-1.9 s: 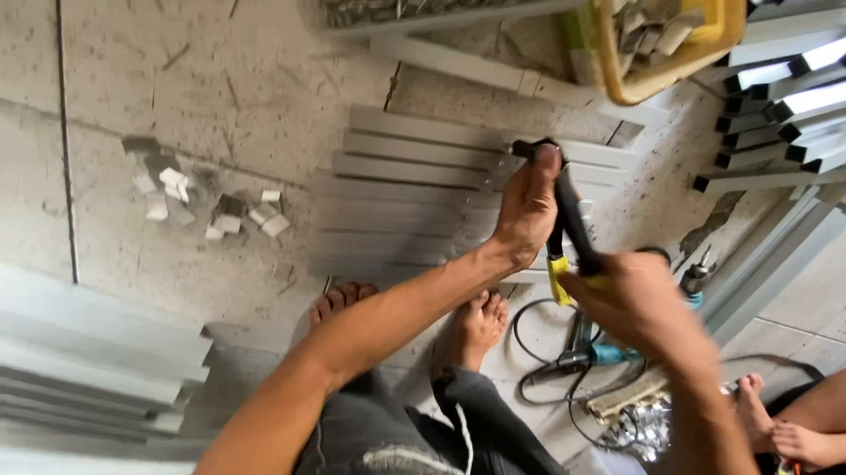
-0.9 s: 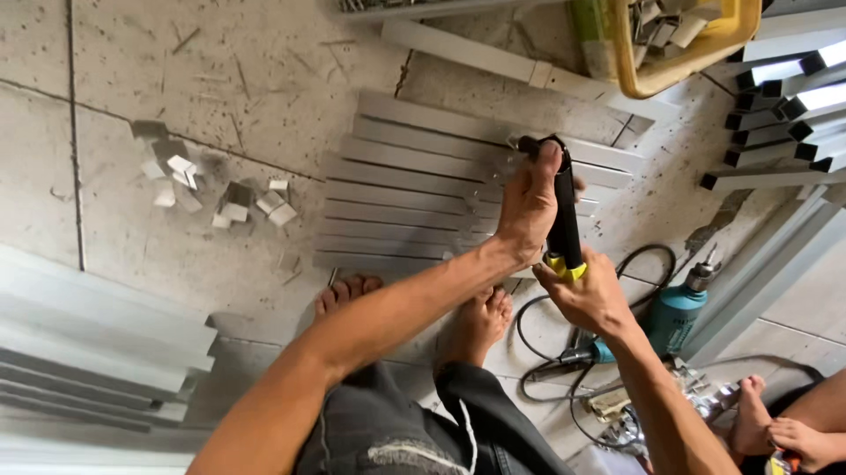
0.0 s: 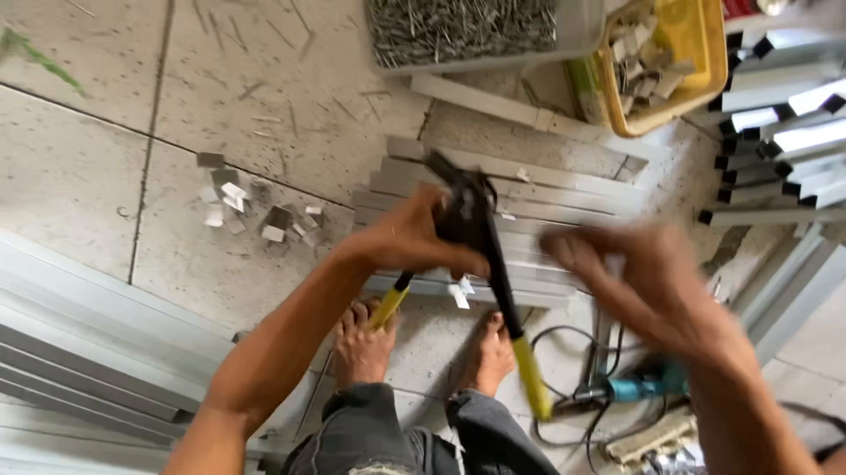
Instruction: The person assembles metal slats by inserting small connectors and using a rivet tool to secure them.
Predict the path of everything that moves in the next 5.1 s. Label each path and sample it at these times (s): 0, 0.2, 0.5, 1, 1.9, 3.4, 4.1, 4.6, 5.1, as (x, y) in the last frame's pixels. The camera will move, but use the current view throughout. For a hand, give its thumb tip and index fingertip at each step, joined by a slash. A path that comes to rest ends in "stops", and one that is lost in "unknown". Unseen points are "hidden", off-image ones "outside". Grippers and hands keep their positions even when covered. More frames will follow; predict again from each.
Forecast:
black rivet tool with yellow grips: (473, 251) (481, 302) (439, 314) (449, 286) (543, 398) (623, 227) (614, 211) (579, 190) (602, 206)
aluminium slat with connector: (539, 119) (539, 119) (539, 119) (539, 119) (539, 119) (539, 143) (537, 145) (545, 137) (540, 135)
left hand: (489, 277)/(478, 262) (485, 340)/(465, 317) (449, 346)/(423, 329) (455, 306)/(438, 282) (576, 448)/(544, 416) (537, 143)/(550, 139) (540, 146)/(549, 124) (561, 198)/(562, 181) (565, 149)/(575, 150)
right hand: (552, 251)/(552, 245) (483, 27)/(486, 8) outside (530, 217)/(540, 213) (480, 397)/(488, 343) (597, 262)/(599, 263) (597, 239)/(602, 243) (566, 234)/(574, 238) (604, 259)/(611, 251)

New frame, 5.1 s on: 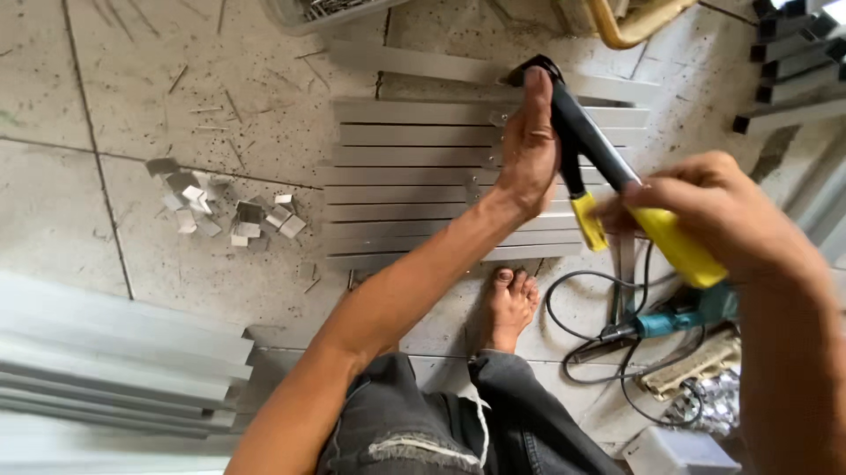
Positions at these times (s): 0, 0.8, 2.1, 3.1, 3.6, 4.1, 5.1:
black rivet tool with yellow grips: (584, 152) (572, 143) (572, 149) (570, 353) (550, 349) stops
aluminium slat with connector: (500, 74) (483, 76) (486, 92) (496, 104) (498, 77) (498, 80) (500, 74)
left hand: (539, 83)/(556, 79) (527, 80)/(569, 118) (531, 88)/(572, 97) (498, 127)/(490, 116) (495, 96)/(495, 93) (490, 83)/(494, 93) (484, 130)/(492, 119)
right hand: (599, 210)/(609, 198) (562, 209)/(594, 186) (568, 200)/(589, 216) (559, 382)/(571, 391) (576, 199)/(582, 179) (534, 85)/(519, 98) (516, 126)/(509, 133)

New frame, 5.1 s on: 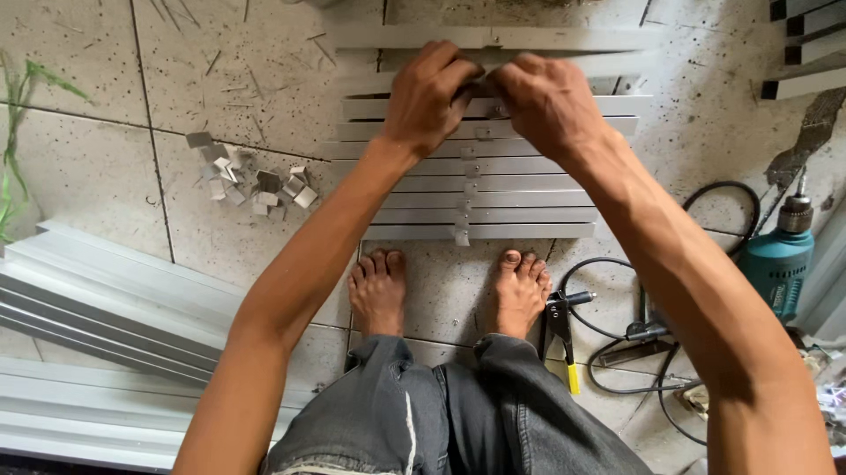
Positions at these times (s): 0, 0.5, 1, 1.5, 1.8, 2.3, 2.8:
aluminium slat with connector: (493, 107) (493, 107) (493, 107) (496, 107) (496, 84) stops
left hand: (473, 86)/(476, 71) (479, 72)/(473, 74) (476, 77)/(475, 78) (478, 119)/(478, 104) (484, 109)/(482, 97) (492, 92)/(482, 92) (485, 95)/(483, 92)
right hand: (500, 76)/(494, 84) (522, 71)/(515, 82) (522, 73)/(514, 86) (520, 125)/(513, 107) (501, 100)/(514, 101) (501, 90)/(519, 100) (524, 88)/(505, 75)

